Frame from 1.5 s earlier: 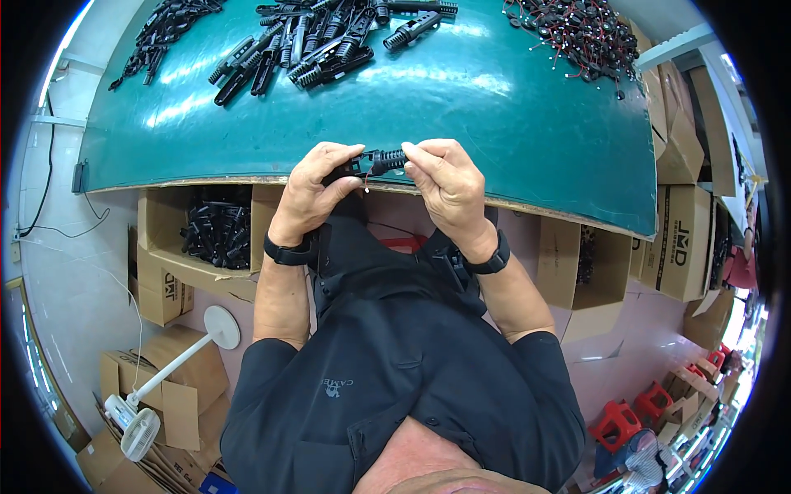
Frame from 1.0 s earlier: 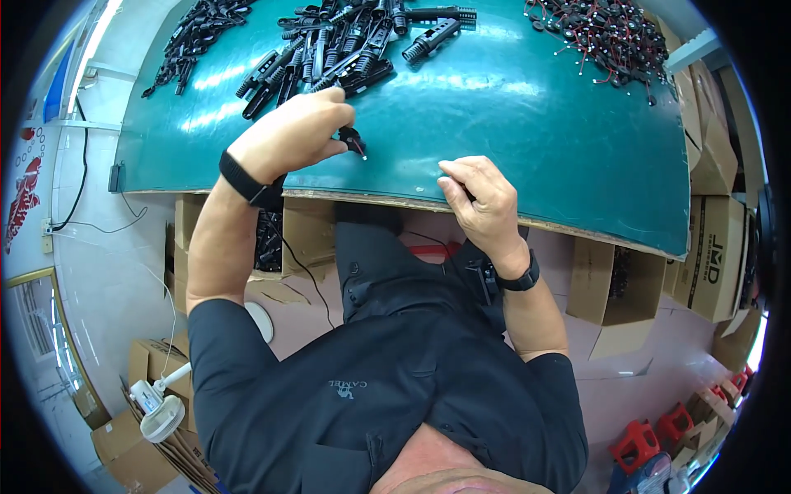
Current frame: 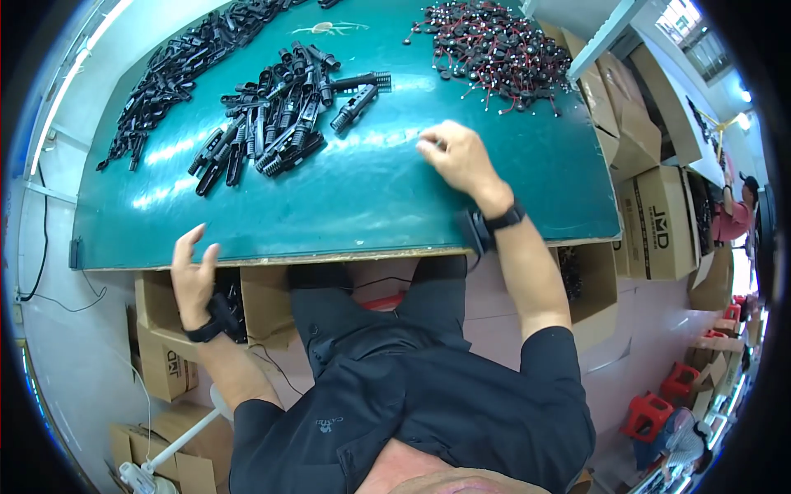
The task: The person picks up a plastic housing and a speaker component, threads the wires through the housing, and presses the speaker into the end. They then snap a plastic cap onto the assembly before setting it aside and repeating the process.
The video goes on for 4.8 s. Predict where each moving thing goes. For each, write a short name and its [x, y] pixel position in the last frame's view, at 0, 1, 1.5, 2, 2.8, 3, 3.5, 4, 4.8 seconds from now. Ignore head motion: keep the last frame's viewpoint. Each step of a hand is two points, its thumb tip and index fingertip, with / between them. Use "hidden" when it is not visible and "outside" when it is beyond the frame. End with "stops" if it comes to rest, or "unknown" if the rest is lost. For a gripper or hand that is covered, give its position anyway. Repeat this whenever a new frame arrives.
black ribbed plastic housing: [355, 109] [361, 137] [333, 170] [346, 169] [314, 199] [295, 198] [311, 208] [303, 205] [301, 223]
small round speaker with red wires: hidden hidden [400, 169] [432, 169] [411, 188] [408, 190] [404, 193] [402, 194] [391, 216]
small round speaker with red wires: hidden [407, 121] [391, 150] [405, 151] stops
left hand: [215, 249]/[202, 230] [337, 158]/[334, 143] [307, 179]/[312, 162] [327, 188]/[335, 159] [304, 209]/[302, 184] [283, 203]/[284, 181] [317, 199]/[319, 170] [309, 208]/[313, 169] [304, 236]/[302, 208]
right hand: [421, 147]/[424, 137] [408, 150]/[409, 146] [389, 182]/[388, 169] [433, 173]/[429, 158] [407, 194]/[402, 181] [405, 198]/[400, 184] [401, 202]/[395, 189] [401, 201]/[393, 187] [396, 221]/[382, 209]

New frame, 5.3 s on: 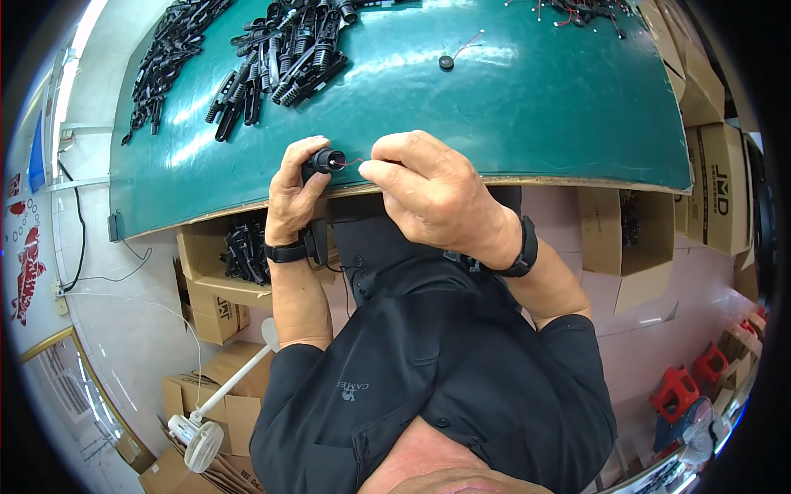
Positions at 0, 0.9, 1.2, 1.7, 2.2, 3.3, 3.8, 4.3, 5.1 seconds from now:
black ribbed plastic housing: [324, 162] [335, 163] [343, 164] [351, 162] [351, 163] [352, 162] [351, 164] [349, 162] [356, 163]
left hand: [331, 174]/[324, 145] [339, 178]/[334, 147] [343, 180]/[339, 147] [349, 179]/[348, 145] stops
right hand: [394, 178]/[371, 169] [378, 167]/[356, 147] [381, 167]/[364, 146] [384, 169]/[370, 145] [388, 168]/[377, 148] [394, 164]/[383, 148] [394, 164]/[383, 149] [389, 164]/[383, 149] [398, 153]/[392, 148]

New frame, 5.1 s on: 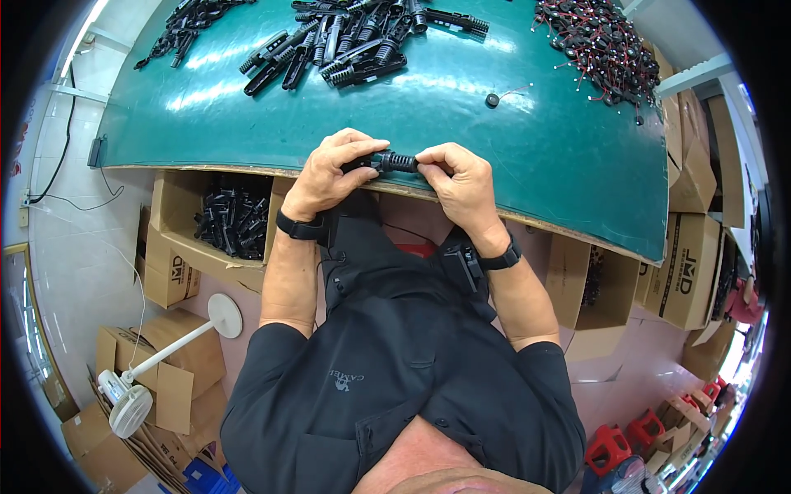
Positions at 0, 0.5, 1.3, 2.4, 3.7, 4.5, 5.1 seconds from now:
black ribbed plastic housing: [382, 161] [327, 142] [297, 140] hidden hidden hidden hidden
black ribbed plastic housing: [371, 72] [371, 72] [371, 72] [343, 123] [350, 151] [346, 167] [350, 170]
small round speaker with red wires: [415, 163] [360, 141] [323, 140] hidden hidden hidden hidden
small round speaker with red wires: [492, 100] [492, 100] [492, 100] [482, 127] [447, 136] [396, 186] [389, 184]
right hand: [423, 164]/[421, 158] [431, 163]/[428, 158] [425, 167]/[425, 162] [477, 130]/[473, 116] [448, 146]/[443, 133] [398, 215]/[391, 206] [393, 213]/[383, 204]

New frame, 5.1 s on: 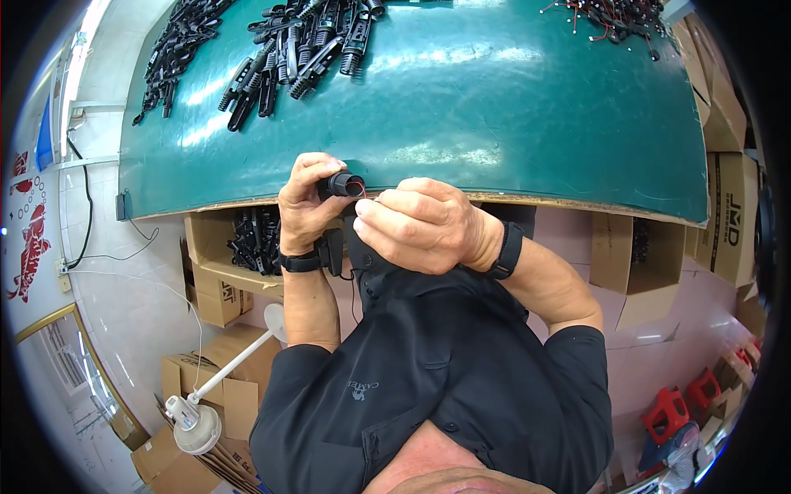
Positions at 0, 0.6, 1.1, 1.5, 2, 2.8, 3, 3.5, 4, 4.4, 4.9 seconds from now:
black ribbed plastic housing: [340, 185] [338, 185] [347, 180] [346, 182] [349, 182] [350, 182] [345, 176] [320, 142] [263, 185] hidden hidden
small round speaker with red wires: [368, 201] [364, 187] [385, 175] [388, 174] [387, 175] [387, 173] [385, 163] [341, 141] [287, 177] hidden hidden
left hand: [355, 201]/[337, 167] [357, 198]/[341, 165] [363, 192]/[353, 159] [368, 191]/[360, 157] [369, 190]/[366, 157] [369, 188]/[369, 156] [355, 183]/[353, 151] [315, 153]/[322, 129] [262, 197]/[261, 165] [247, 190]/[237, 157] [364, 82]/[353, 52]
right hand: [381, 229]/[364, 225] [380, 206]/[365, 202] [394, 182]/[380, 160] [399, 183]/[388, 161] [400, 183]/[389, 160] [399, 177]/[396, 161] [404, 171]/[401, 152] [428, 163]/[427, 143] [427, 162]/[425, 145] [433, 159]/[432, 143] [525, 41]/[530, 30]

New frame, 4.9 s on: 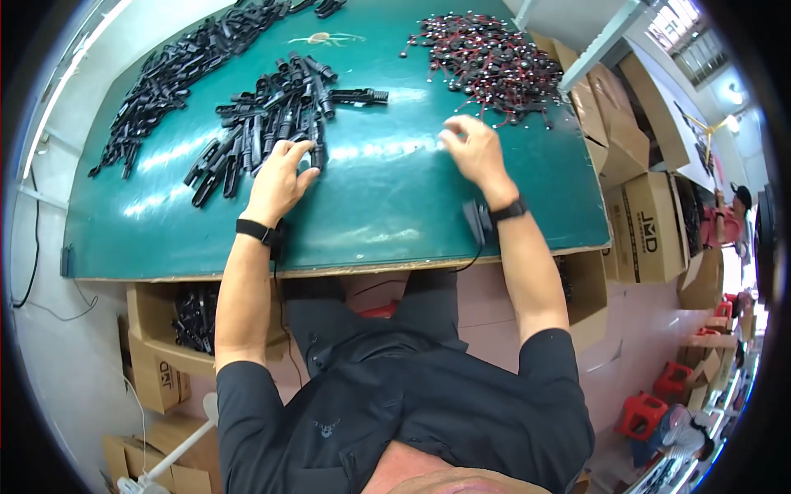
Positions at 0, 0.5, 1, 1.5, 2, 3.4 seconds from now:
black ribbed plastic housing: [316, 142] [328, 146] [323, 201] [305, 228] [301, 238] [301, 243]
small round speaker with red wires: hidden hidden [414, 157] [383, 208] [361, 235] [334, 244]
small round speaker with red wires: hidden hidden [434, 133] [422, 145] stops
left hand: [315, 175]/[309, 148] [318, 168]/[327, 154] [317, 211]/[317, 190] [310, 243]/[303, 217] [310, 249]/[301, 222] [311, 252]/[301, 225]
right hand: [442, 138]/[447, 128] [454, 92]/[453, 88] [419, 162]/[405, 152] [382, 221]/[372, 207] [364, 248]/[360, 219] [337, 255]/[336, 237]

